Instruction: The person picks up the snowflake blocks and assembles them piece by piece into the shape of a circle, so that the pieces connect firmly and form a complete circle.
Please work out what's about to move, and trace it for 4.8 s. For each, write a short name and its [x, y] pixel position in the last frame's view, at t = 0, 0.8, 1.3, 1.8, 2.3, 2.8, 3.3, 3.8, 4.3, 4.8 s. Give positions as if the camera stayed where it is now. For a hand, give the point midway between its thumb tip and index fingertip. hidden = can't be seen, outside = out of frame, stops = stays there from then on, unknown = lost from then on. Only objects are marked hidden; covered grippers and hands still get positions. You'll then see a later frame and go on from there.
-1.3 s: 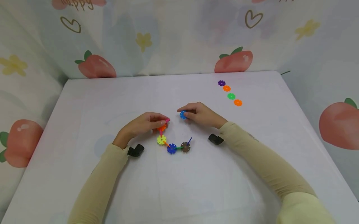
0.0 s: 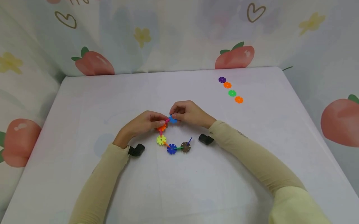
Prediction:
orange snowflake block: [239, 100] [239, 100] [239, 100] [239, 100] [239, 99] [238, 98] [228, 99] [211, 103] [193, 109] [180, 117]
right hand: [178, 116] [179, 111] [211, 89] [238, 88] [245, 100] [243, 96] [233, 97] [218, 102] [201, 110] [187, 118]

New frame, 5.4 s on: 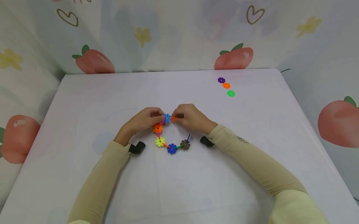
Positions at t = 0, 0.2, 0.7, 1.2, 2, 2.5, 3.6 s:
right hand: [179, 120] [179, 119] [179, 118] [179, 118] [178, 118] [177, 118] [186, 109]

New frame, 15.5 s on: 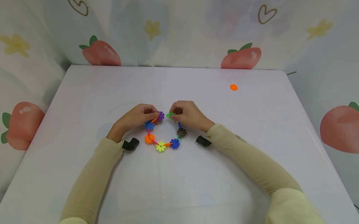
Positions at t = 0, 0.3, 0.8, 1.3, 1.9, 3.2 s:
orange snowflake block: [154, 120] [154, 120] [153, 122] [152, 121] [151, 122] [148, 124]
purple snowflake block: [160, 116] [160, 117] [159, 118] [159, 119] [156, 120] [153, 121]
green snowflake block: [170, 115] [167, 117] [163, 117] [161, 115] stops
right hand: [177, 117] [174, 118] [171, 119] [171, 114] [205, 89] [240, 86]

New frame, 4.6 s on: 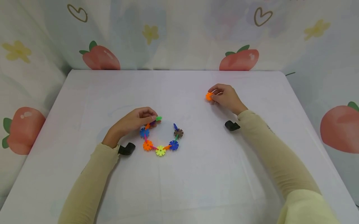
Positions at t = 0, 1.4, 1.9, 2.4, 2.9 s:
orange snowflake block: hidden [172, 113] [166, 121] [164, 123] [162, 120]

